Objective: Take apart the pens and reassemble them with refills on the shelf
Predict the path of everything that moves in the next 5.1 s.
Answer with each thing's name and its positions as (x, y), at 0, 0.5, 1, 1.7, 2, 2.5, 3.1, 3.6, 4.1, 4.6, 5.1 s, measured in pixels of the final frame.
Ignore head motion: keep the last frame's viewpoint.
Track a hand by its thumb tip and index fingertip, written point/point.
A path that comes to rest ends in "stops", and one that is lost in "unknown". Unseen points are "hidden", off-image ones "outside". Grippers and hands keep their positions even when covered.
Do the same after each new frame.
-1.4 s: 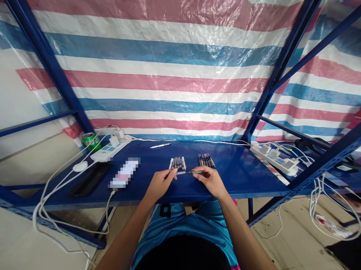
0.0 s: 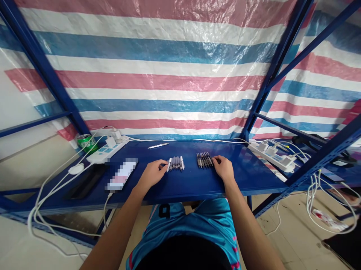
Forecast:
white pen barrel: (155, 147) (158, 146) (181, 154) (181, 178) (181, 178) (181, 177) (166, 166) (160, 162) (166, 165) stops
white pen tip with refill: (165, 144) (166, 144) (189, 148) (193, 177) (192, 176) (192, 177) (196, 165) (216, 159) stops
left hand: (167, 166)/(169, 165) (158, 150)/(159, 146) (174, 158)/(178, 156) (179, 176)/(178, 188) (178, 176)/(177, 187) (177, 176)/(178, 187) (161, 167)/(164, 173) (161, 165)/(161, 163) (169, 172)/(167, 161) (167, 172)/(166, 162) (166, 173)/(166, 165)
right hand: (214, 159)/(213, 160) (216, 159)/(214, 160) (208, 161)/(205, 157) (191, 179)/(191, 177) (192, 178)/(192, 176) (191, 178)/(190, 175) (202, 169)/(203, 167) (217, 159)/(219, 162) (216, 161)/(215, 162) (217, 158)/(216, 158) (219, 166)/(216, 161)

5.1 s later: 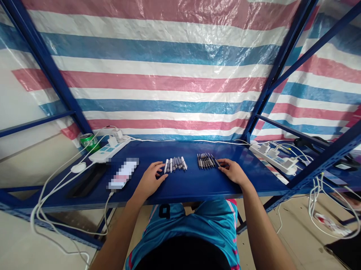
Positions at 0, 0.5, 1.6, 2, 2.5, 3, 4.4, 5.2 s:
grey pen barrel: hidden hidden hidden hidden (165, 174) (164, 181) (172, 175) (172, 174)
white pen tip with refill: (217, 161) (215, 161) hidden hidden (221, 159) (222, 155) (223, 159) (223, 159)
left hand: (167, 173)/(167, 166) (166, 173)/(166, 166) (166, 163)/(164, 159) (166, 164)/(166, 162) (170, 180)/(171, 178) (162, 185)/(164, 180) (173, 175)/(178, 174) (173, 175)/(177, 173)
right hand: (220, 167)/(217, 162) (219, 167)/(218, 162) (205, 165)/(204, 160) (198, 167)/(196, 163) (198, 168)/(195, 166) (221, 157)/(222, 153) (195, 176)/(193, 175) (195, 174)/(194, 172)

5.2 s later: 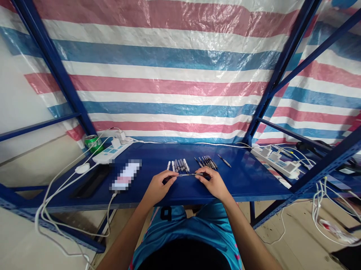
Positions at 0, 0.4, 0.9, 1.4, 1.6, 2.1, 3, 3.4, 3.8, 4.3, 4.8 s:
grey pen barrel: (177, 175) (179, 178) (179, 178) (179, 177) (179, 177) (179, 178) (175, 171) (158, 150) (164, 150) (163, 151) (161, 154)
grey pen tip with refill: (193, 174) (190, 175) (190, 177) (191, 176) (190, 176) (189, 178) (189, 173) (166, 148) (168, 147) (167, 148) (164, 149)
left hand: (175, 177)/(180, 175) (178, 179)/(181, 178) (177, 180)/(180, 178) (176, 179)/(179, 177) (176, 178)/(179, 177) (176, 179)/(178, 176) (169, 172)/(169, 166) (160, 152)/(158, 152) (164, 154)/(163, 153) (168, 153)/(163, 154) (166, 171)/(167, 164)
right hand: (198, 176)/(196, 174) (188, 179)/(188, 173) (190, 176)/(187, 174) (189, 178)/(188, 177) (189, 177)/(188, 177) (190, 175)/(191, 183) (190, 177)/(189, 174) (198, 168)/(195, 167) (198, 169)/(195, 170) (201, 168)/(198, 170) (228, 164)/(229, 163)

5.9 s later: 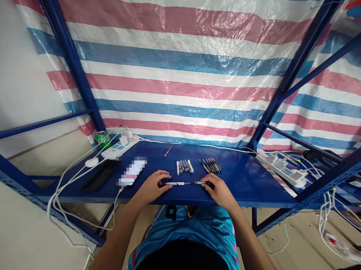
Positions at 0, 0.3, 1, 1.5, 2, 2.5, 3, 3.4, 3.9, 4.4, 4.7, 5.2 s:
white pen barrel: (176, 184) (174, 184) (173, 184) (172, 184) (170, 183) (171, 182) (178, 183) (182, 179) stops
left hand: (172, 185)/(173, 179) (171, 185)/(172, 184) (170, 184)/(170, 184) (170, 184)/(169, 184) (170, 183)/(174, 182) (170, 182)/(174, 181) (178, 184)/(181, 183) (182, 178)/(184, 176) (183, 182)/(184, 178) stops
right hand: (204, 184)/(200, 183) (203, 184)/(200, 182) (202, 184)/(200, 183) (202, 184)/(200, 183) (202, 184)/(200, 183) (202, 184)/(199, 182) (195, 184)/(193, 183) (197, 178)/(197, 181) (195, 181)/(195, 184) (196, 180)/(193, 182) (196, 181)/(194, 185) (195, 182)/(194, 187)

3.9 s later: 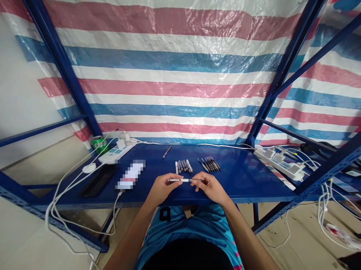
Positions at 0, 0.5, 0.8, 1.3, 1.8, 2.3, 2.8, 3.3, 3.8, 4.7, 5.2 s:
white pen barrel: (180, 180) (179, 179) (179, 180) (179, 181) (179, 180) (179, 175) (163, 151) (164, 154) stops
white pen tip with refill: (194, 181) (192, 179) (192, 180) (193, 182) (193, 181) (193, 178) (167, 148) stops
white pen barrel: (177, 167) (177, 167) (177, 167) (177, 167) (177, 167) (177, 167) (177, 167) (177, 165) (174, 172) (177, 184) (182, 176)
white pen tip with refill: hidden hidden hidden hidden hidden hidden hidden (205, 165) (202, 166) (195, 183) (194, 176)
left hand: (182, 182)/(182, 178) (181, 181)/(181, 178) (181, 182)/(181, 178) (182, 183)/(182, 179) (181, 182)/(181, 179) (176, 176)/(175, 171) (162, 152)/(160, 152) (176, 166)/(175, 162) (173, 176)/(172, 170) (169, 185)/(175, 183) (177, 177)/(179, 177)
right hand: (194, 180)/(194, 184) (195, 180)/(192, 182) (195, 181)/(193, 184) (194, 182)/(193, 187) (193, 182)/(193, 186) (193, 182)/(192, 181) (195, 180)/(194, 179) (210, 164)/(209, 165) (205, 167)/(206, 168) (200, 183)/(200, 184) (196, 178)/(196, 176)

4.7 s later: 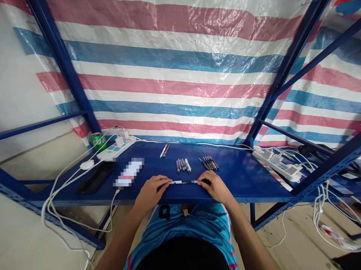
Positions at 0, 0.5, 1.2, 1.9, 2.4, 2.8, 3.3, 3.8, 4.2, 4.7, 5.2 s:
white pen barrel: (175, 182) (180, 175) (180, 175) (181, 176) (180, 176) (181, 167) (161, 150) (161, 153) stops
white pen tip with refill: (193, 182) (193, 175) (193, 175) (193, 177) (193, 176) (190, 161) (164, 146) stops
white pen barrel: (188, 165) (188, 165) (188, 165) (188, 165) (188, 165) (188, 165) (188, 165) (190, 166) (192, 168) (189, 181) (177, 179)
left hand: (167, 183)/(173, 182) (176, 176)/(178, 175) (176, 176)/(176, 174) (176, 178)/(176, 175) (176, 177)/(176, 174) (176, 170)/(176, 169) (161, 150)/(159, 151) (191, 165)/(190, 163) (198, 177)/(198, 180) (184, 186)/(191, 183) (174, 180)/(178, 179)
right hand: (199, 182)/(198, 183) (194, 177)/(195, 175) (198, 173)/(194, 173) (195, 178)/(195, 181) (195, 180)/(194, 177) (202, 172)/(202, 164) (201, 173)/(201, 165) (211, 165)/(209, 163) (208, 169)/(207, 168) stops

